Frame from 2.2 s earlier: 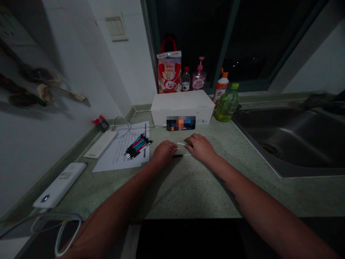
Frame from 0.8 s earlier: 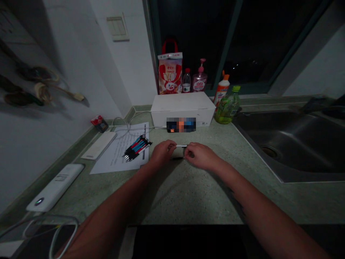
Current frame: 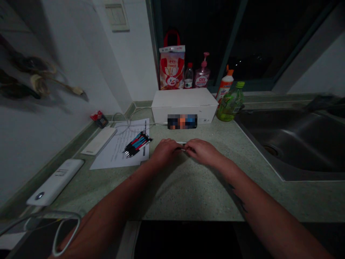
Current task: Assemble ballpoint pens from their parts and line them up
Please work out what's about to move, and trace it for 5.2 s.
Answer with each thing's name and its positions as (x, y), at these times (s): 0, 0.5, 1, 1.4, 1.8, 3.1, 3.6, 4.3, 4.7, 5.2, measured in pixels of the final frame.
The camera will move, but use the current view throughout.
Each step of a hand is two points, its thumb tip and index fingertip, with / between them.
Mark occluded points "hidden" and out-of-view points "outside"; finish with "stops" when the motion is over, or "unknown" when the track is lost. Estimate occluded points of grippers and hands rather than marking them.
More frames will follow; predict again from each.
black pen grip section: (177, 150) (171, 145) (174, 147) (180, 143) (180, 144) (182, 158) (184, 146) (182, 144) (183, 143) (183, 150)
left hand: (177, 151)/(181, 150) (173, 147)/(175, 145) (178, 150)/(175, 144) (174, 144)/(175, 143) (175, 144)/(176, 146) (166, 148)/(168, 148) (175, 148)/(176, 147) (177, 146)/(176, 145) (176, 145)/(176, 145) (177, 150)/(178, 150)
right hand: (188, 150)/(186, 152) (192, 146)/(190, 148) (182, 150)/(177, 145) (185, 141)/(185, 148) (181, 145)/(180, 144) (182, 160)/(181, 159) (183, 149)/(181, 147) (181, 145)/(180, 146) (181, 146)/(181, 145) (183, 144)/(184, 152)

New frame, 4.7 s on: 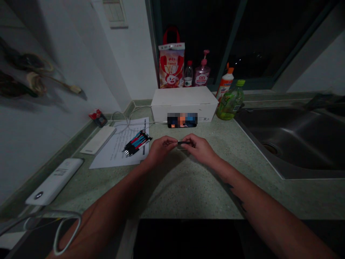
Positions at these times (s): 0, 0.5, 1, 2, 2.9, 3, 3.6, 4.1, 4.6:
white pen barrel with black clicker: (182, 142) (182, 142) (182, 142) (182, 142) (182, 142) (182, 142) (184, 143) (184, 145) (197, 135)
black pen grip section: (183, 142) (183, 149) (186, 159) stops
left hand: (177, 144)/(176, 144) (177, 149)/(178, 149) (176, 145)/(177, 145) (172, 148)/(174, 152) (174, 149)/(175, 152) (174, 149)/(177, 152) (170, 143)/(171, 146) (174, 144)/(176, 143) (173, 144)/(175, 146)
right hand: (181, 145)/(181, 144) (183, 143)/(185, 151) (187, 149)/(186, 149) (190, 149)/(189, 151) (188, 150)/(188, 152) (187, 151)/(187, 152) (188, 144)/(185, 143) (184, 146)/(182, 145) (193, 135)/(190, 131)

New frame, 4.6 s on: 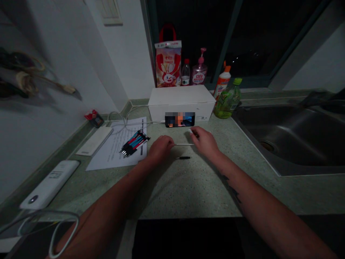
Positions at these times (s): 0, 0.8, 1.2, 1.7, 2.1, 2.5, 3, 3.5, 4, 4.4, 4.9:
white pen barrel with black clicker: (195, 134) (178, 140) (194, 133) (186, 134) (185, 136) (183, 142) stops
black pen grip section: (184, 158) (184, 158) (185, 158) (167, 133) (170, 136) (175, 142) stops
thin ink refill: (184, 145) (172, 139) (176, 136) (180, 134) (178, 136) hidden hidden hidden hidden hidden hidden
left hand: (171, 144)/(173, 146) (171, 139)/(174, 134) (183, 161)/(183, 158) (166, 136)/(168, 133) (167, 137)/(170, 136) (172, 140)/(173, 144) (172, 140)/(171, 139) (171, 139)/(170, 140) (172, 140)/(170, 140) stops
right hand: (191, 134)/(188, 131) (186, 142)/(176, 137) (193, 130)/(191, 122) (191, 138)/(181, 133) (191, 139)/(181, 135) (183, 144)/(178, 143) stops

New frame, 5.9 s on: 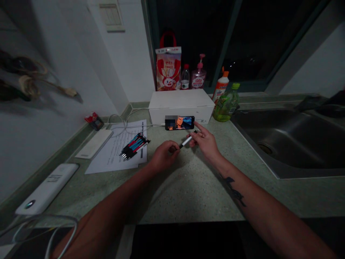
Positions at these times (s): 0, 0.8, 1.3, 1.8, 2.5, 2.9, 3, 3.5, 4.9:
white pen barrel with black clicker: (187, 141) (187, 134) (207, 132) stops
black pen grip section: (181, 147) (181, 145) (208, 138) stops
white pen barrel with black clicker: hidden hidden hidden (150, 145) (155, 146) (175, 146) (179, 143) (181, 145) (182, 146)
left hand: (178, 151)/(178, 152) (179, 151)/(179, 149) (161, 143)/(161, 140) (143, 146)/(144, 147) (149, 149)/(150, 149) (170, 148)/(172, 147) (169, 147)/(172, 145) (169, 143)/(170, 154) (174, 148)/(174, 148)
right hand: (189, 132)/(188, 124) (182, 138)/(181, 133) (205, 136)/(207, 134) (207, 136)/(208, 133) (186, 142)/(183, 142) (179, 146)/(177, 147) (182, 144)/(179, 145) stops

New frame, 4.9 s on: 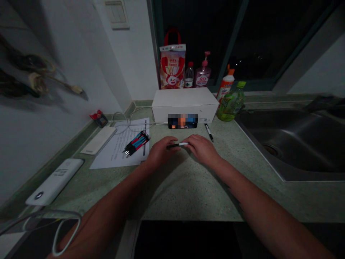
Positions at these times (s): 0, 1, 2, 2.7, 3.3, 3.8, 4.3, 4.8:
black pen grip section: (173, 146) (175, 152) (176, 155) (176, 155) (168, 142) stops
thin ink refill: hidden (186, 154) (186, 154) (184, 154) (181, 143) (180, 144) (182, 148) (178, 147)
left hand: (176, 146)/(176, 146) (178, 152)/(179, 148) (175, 148)/(177, 148) (176, 154)/(175, 153) (169, 145)/(172, 142) (171, 145)/(173, 146) (171, 145)/(172, 146) (175, 145)/(173, 143)
right hand: (185, 144)/(182, 145) (188, 139)/(185, 137) (188, 143)/(186, 140) (187, 142)/(185, 141) (189, 141)/(187, 143) (188, 143)/(185, 145) (190, 146)/(188, 148) (183, 147)/(180, 143)

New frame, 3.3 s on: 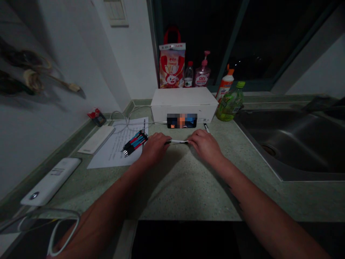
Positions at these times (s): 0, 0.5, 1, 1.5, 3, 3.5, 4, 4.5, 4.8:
black pen grip section: (168, 142) (167, 145) (168, 144) (169, 144) (180, 143) (181, 142) (181, 143) (182, 154) (183, 151)
left hand: (168, 145)/(171, 142) (170, 146)/(172, 146) (170, 145)/(171, 146) (175, 145)/(172, 143) (175, 143)/(176, 144) (176, 144)/(177, 144) (176, 145)/(177, 144) (163, 150)/(168, 150) (170, 149)/(172, 149)
right hand: (188, 141)/(186, 143) (187, 143)/(184, 145) (189, 147)/(187, 148) (182, 147)/(180, 144) (181, 142)/(182, 146) (179, 143)/(180, 143) (179, 144)/(178, 144) (181, 157)/(179, 153) (181, 153)/(181, 153)

